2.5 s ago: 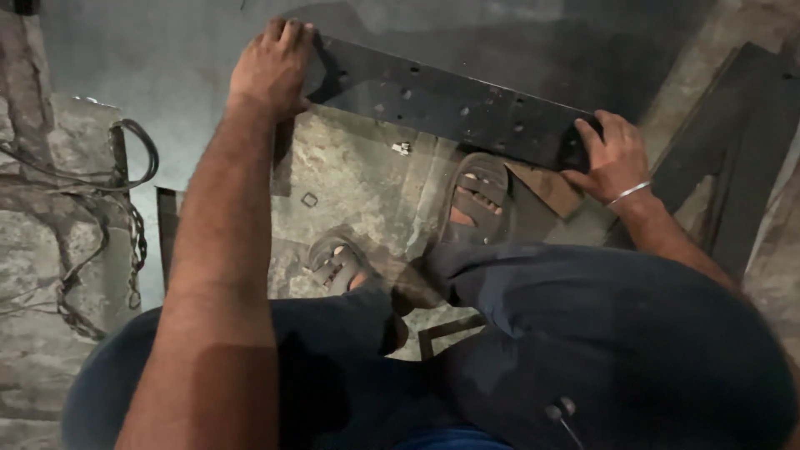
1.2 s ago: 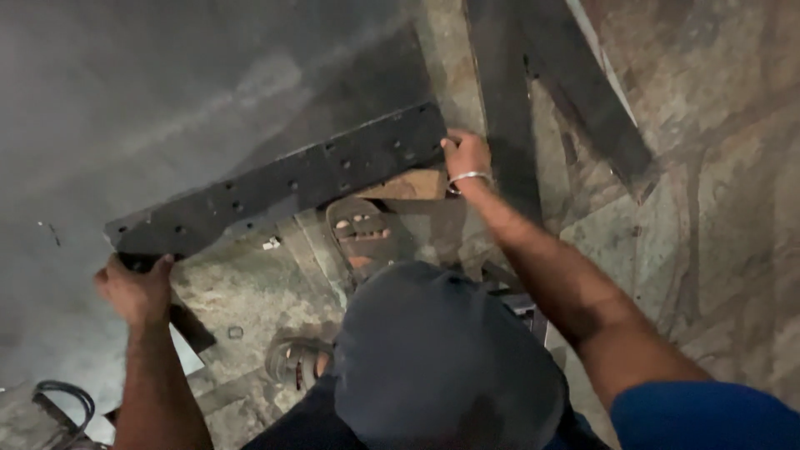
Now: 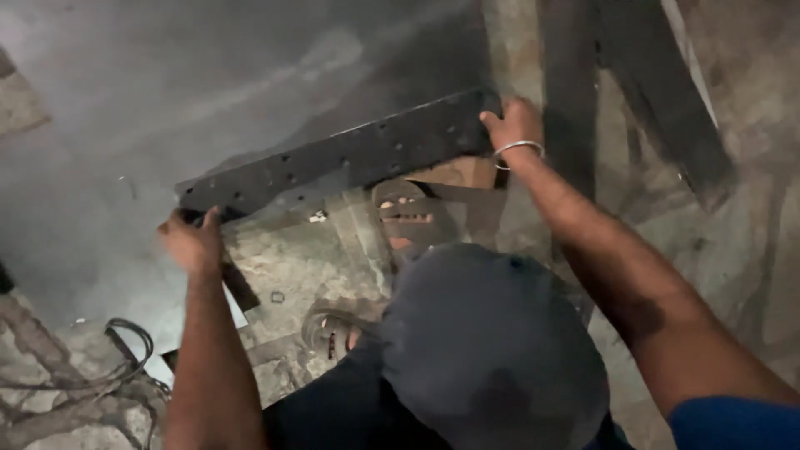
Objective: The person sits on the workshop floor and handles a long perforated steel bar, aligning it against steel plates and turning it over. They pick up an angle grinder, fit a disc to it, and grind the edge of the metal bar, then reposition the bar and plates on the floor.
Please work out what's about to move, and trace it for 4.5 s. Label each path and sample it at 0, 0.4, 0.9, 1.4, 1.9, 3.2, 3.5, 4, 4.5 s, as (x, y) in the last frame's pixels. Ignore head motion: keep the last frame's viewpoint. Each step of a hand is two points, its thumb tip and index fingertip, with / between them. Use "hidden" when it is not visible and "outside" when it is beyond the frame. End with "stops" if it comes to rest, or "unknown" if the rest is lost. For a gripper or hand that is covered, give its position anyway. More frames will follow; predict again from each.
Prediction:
long dark perforated steel bar: (340, 157) (347, 163) (330, 128) (322, 140) (324, 149) (318, 143) (320, 139) (373, 114) (336, 141)
left hand: (214, 210)/(181, 211) (189, 186)/(178, 202) (163, 151)/(161, 151) (217, 210)/(166, 158) (213, 219)/(175, 158) (202, 217)/(166, 161) (215, 204)/(162, 159) (229, 173)/(184, 133) (217, 210)/(178, 181)
right hand: (482, 115)/(504, 111) (502, 112)/(529, 101) (500, 62)/(506, 88) (471, 117)/(477, 64) (471, 137)/(453, 84) (485, 131)/(490, 95) (487, 121)/(504, 101) (514, 109)/(539, 97) (496, 113)/(501, 104)

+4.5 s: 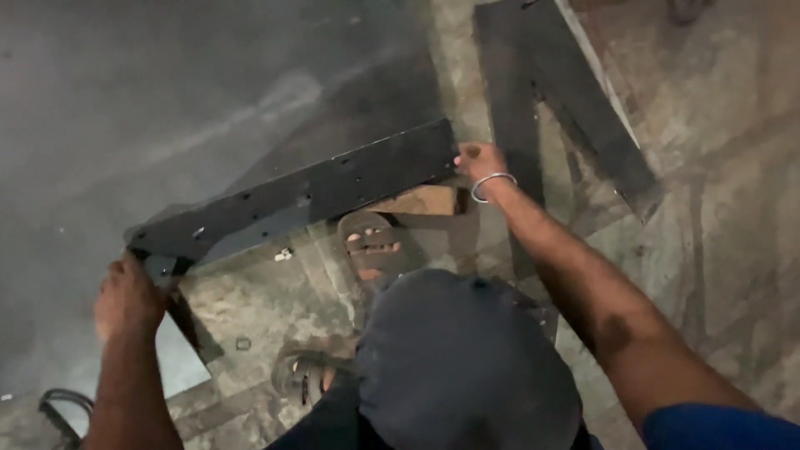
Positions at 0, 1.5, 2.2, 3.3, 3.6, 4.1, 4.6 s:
long dark perforated steel bar: (300, 200) (304, 203) (305, 209) (303, 201) (304, 197) (314, 191) (303, 202)
left hand: (176, 285)/(131, 259) (183, 288)/(137, 265) (186, 292)/(143, 265) (178, 281)/(137, 258) (182, 268)/(136, 235) (190, 256)/(163, 205) (165, 261)/(150, 220)
right hand: (456, 159)/(460, 150) (450, 155)/(453, 148) (448, 158)/(452, 152) (456, 155)/(459, 148) (430, 178)/(440, 132) (447, 189)/(426, 149) (433, 192)/(411, 154)

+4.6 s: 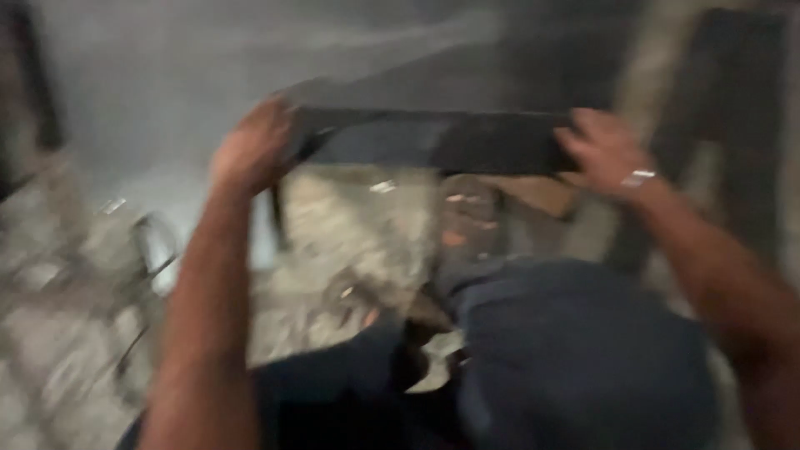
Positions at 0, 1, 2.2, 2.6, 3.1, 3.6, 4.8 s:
long dark perforated steel bar: (431, 141) (402, 149) (495, 146) (490, 146) (495, 141) (429, 148) (425, 157)
left hand: (282, 154)/(284, 109) (257, 174)/(255, 119) (337, 157)/(342, 98) (338, 153)/(341, 96) (341, 150)/(344, 95) (295, 176)/(292, 122) (304, 188)/(290, 130)
right hand: (565, 177)/(562, 128) (555, 185)/(553, 137) (629, 202)/(633, 152) (625, 202)/(628, 153) (631, 195)/(635, 147) (572, 186)/(576, 138) (567, 191)/(568, 143)

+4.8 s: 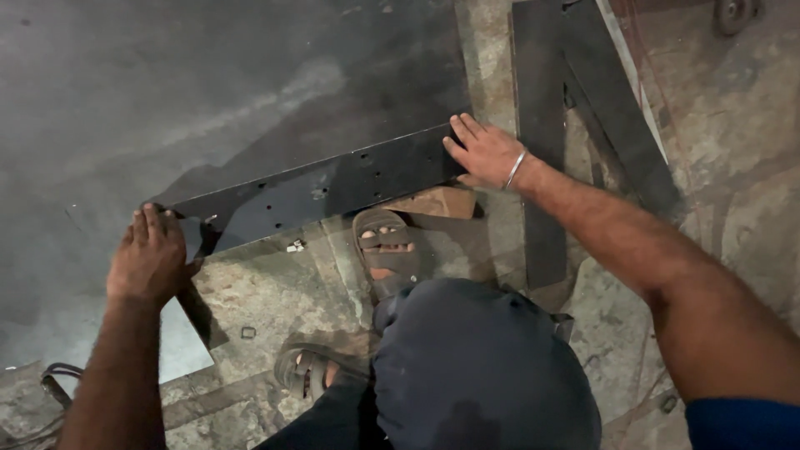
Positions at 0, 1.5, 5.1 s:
left hand: (201, 260)/(165, 208) (140, 255)/(90, 222) outside
right hand: (464, 182)/(447, 138) (441, 178)/(432, 134) unknown

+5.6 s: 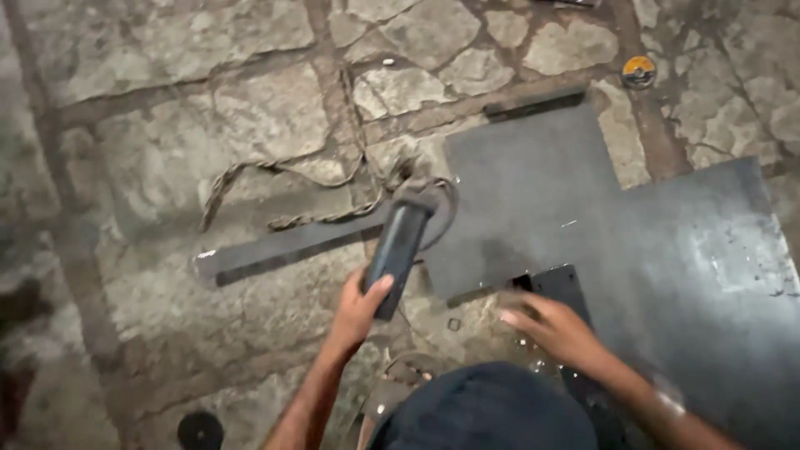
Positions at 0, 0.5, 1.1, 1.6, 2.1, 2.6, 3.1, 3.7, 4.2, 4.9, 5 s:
black corded angle grinder: (401, 244) (248, 364) (270, 335) (276, 327) (296, 337) (291, 366) (291, 382) (301, 362) (279, 322) (705, 257) (717, 302)
left hand: (385, 281)/(382, 266) (276, 390)/(256, 396) (303, 346)/(271, 358) (301, 330)/(264, 347) (319, 336)/(287, 347) (308, 346)/(278, 368) (305, 363)/(273, 389) (321, 354)/(292, 377) (321, 308)/(314, 295) outside/(786, 233) outside
right hand: (510, 319)/(507, 310) (467, 316)/(474, 318) (512, 337)/(520, 330) (547, 351)/(556, 348) (540, 320)/(544, 318) (425, 135)/(432, 125) (374, 104)/(375, 101) (401, 221)/(405, 227) (628, 238)/(621, 228) (648, 304)/(608, 278) (680, 340)/(610, 300)

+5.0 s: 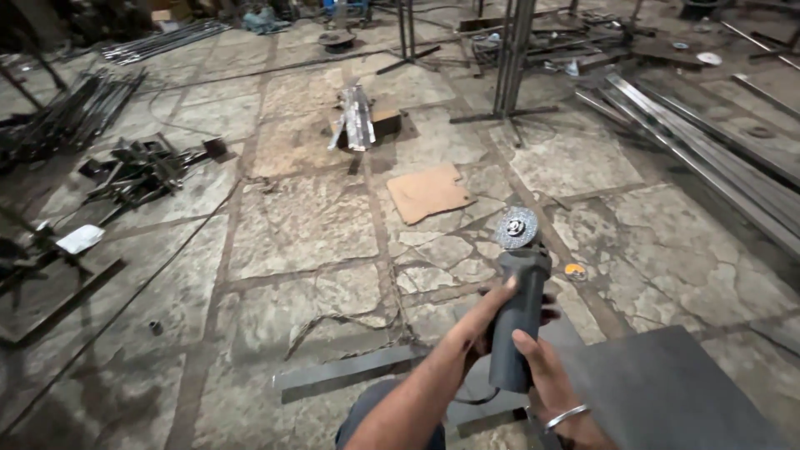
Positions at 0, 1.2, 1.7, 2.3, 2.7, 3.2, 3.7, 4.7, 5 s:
black corded angle grinder: (518, 304) (511, 289) (540, 311) (565, 335) (568, 338) (571, 342) (571, 344) (564, 335) (565, 335)
small white chalk piece: hidden (575, 359) (642, 272) (653, 274) (639, 274) (652, 275) (647, 280) (662, 281) (667, 278)
left hand: (517, 280)/(541, 287) (521, 271)/(530, 287) (566, 314)/(548, 297) (594, 344)/(571, 316) (597, 347)/(573, 313) (600, 352)/(577, 322) (602, 353)/(579, 326) (594, 345)/(570, 319) (594, 345)/(572, 319)
right hand: (522, 333)/(505, 338) (565, 373)/(568, 350) (654, 282)/(656, 274) (659, 281)/(667, 270) (645, 282)/(649, 272) (656, 286)/(662, 279) (652, 289)/(656, 282) (681, 292)/(682, 279) (674, 292)/(677, 276)

